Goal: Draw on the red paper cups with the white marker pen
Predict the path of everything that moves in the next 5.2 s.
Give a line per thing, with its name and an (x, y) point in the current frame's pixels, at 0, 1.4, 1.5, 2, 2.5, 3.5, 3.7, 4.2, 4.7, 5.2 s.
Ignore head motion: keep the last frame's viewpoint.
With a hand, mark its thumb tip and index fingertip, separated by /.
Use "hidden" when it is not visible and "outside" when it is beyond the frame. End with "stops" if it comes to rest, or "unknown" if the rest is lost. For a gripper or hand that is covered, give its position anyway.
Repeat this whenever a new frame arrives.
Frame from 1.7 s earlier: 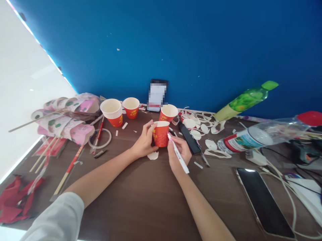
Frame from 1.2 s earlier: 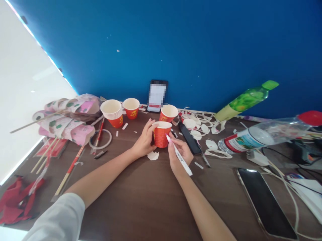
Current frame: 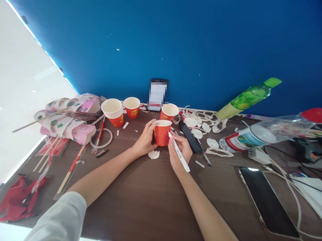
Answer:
white marker pen: (179, 153) (181, 153) (182, 152) (183, 152) (184, 153) (186, 152) stops
left hand: (159, 141)/(159, 123) (162, 144)/(159, 123) (162, 144)/(160, 123) (162, 144)/(159, 122) (162, 144)/(159, 123) (159, 146)/(158, 121) stops

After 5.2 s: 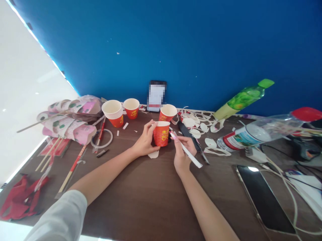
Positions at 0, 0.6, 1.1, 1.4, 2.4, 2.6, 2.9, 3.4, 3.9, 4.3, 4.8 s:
white marker pen: (186, 151) (181, 153) (179, 153) (179, 152) (181, 151) (185, 150) (180, 151) (180, 150) (181, 151) (182, 152) (186, 150)
right hand: (175, 137)/(176, 137) (169, 141)/(170, 140) (167, 141)/(168, 140) (167, 140)/(168, 140) (169, 139)/(171, 140) (174, 137)/(175, 138) (170, 139)/(170, 139) (169, 138)/(170, 137) (171, 138)/(172, 138) (172, 138)/(172, 138) (175, 138)/(177, 137)

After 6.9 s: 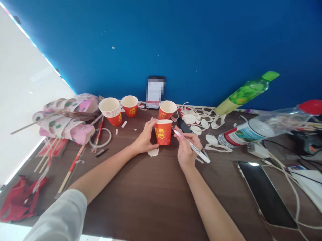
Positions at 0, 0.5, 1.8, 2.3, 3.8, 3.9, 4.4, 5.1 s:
right hand: (180, 134)/(181, 135) (174, 134)/(174, 136) (179, 134)/(181, 136) (177, 134)/(178, 136) (179, 134)/(180, 137) (179, 135)/(179, 137) (175, 134)/(175, 137) (178, 134)/(179, 137)

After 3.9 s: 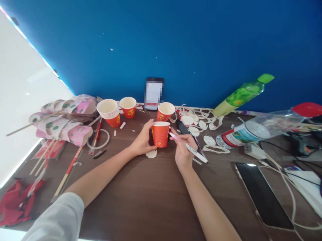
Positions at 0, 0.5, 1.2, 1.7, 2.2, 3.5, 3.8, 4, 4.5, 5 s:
right hand: (177, 136)/(177, 138) (173, 136)/(173, 139) (176, 135)/(177, 139) (177, 135)/(180, 139) (175, 137)/(176, 140) (173, 136)/(174, 138) (173, 136)/(174, 138) (179, 134)/(179, 138) (173, 139)/(173, 140) (170, 138)/(170, 139)

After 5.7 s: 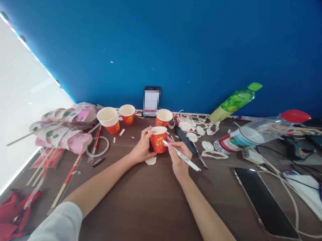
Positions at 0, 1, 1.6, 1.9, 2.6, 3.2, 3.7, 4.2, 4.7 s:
left hand: (157, 151)/(155, 130) (156, 150)/(156, 131) (156, 152)/(153, 127) (156, 151)/(154, 129) (156, 151)/(155, 129) (156, 151)/(154, 129) (154, 150)/(151, 125) stops
right hand: (168, 144)/(169, 145) (172, 141)/(173, 143) (170, 144)/(172, 143) (168, 144)/(169, 142) (169, 142)/(170, 141) (175, 140)/(176, 141) (173, 143)/(173, 143) (169, 147)/(169, 146) (169, 147)/(166, 146)

